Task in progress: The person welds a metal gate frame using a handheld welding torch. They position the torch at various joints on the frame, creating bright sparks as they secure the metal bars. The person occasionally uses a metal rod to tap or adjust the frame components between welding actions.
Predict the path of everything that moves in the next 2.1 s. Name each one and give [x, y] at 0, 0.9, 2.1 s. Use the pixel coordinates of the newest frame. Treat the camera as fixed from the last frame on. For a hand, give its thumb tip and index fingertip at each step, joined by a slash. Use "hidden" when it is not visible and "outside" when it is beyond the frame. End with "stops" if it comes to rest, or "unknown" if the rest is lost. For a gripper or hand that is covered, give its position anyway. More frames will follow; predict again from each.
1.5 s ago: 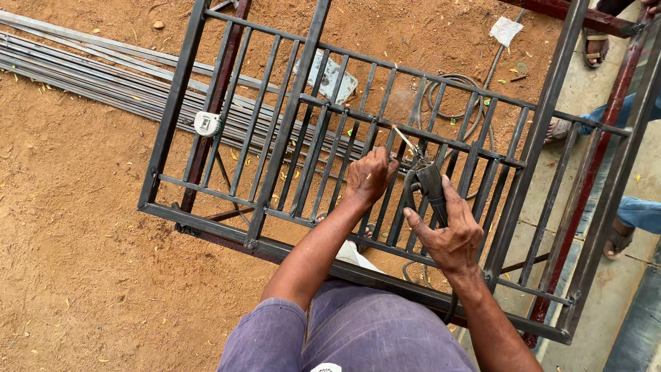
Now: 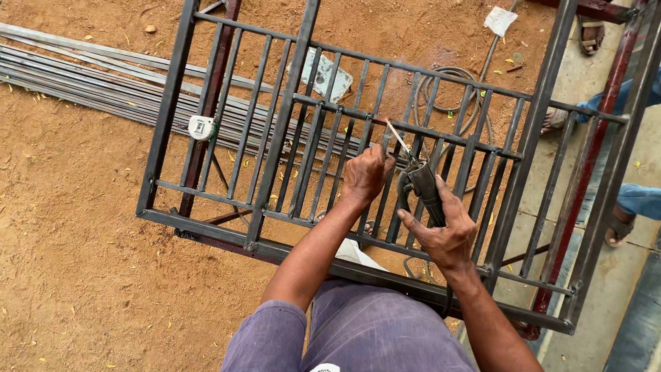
black welding torch with electrode: [424, 186] [424, 184] [441, 188]
right hand: [399, 214]/[437, 176] [400, 212]/[436, 176] [412, 211]/[452, 178]

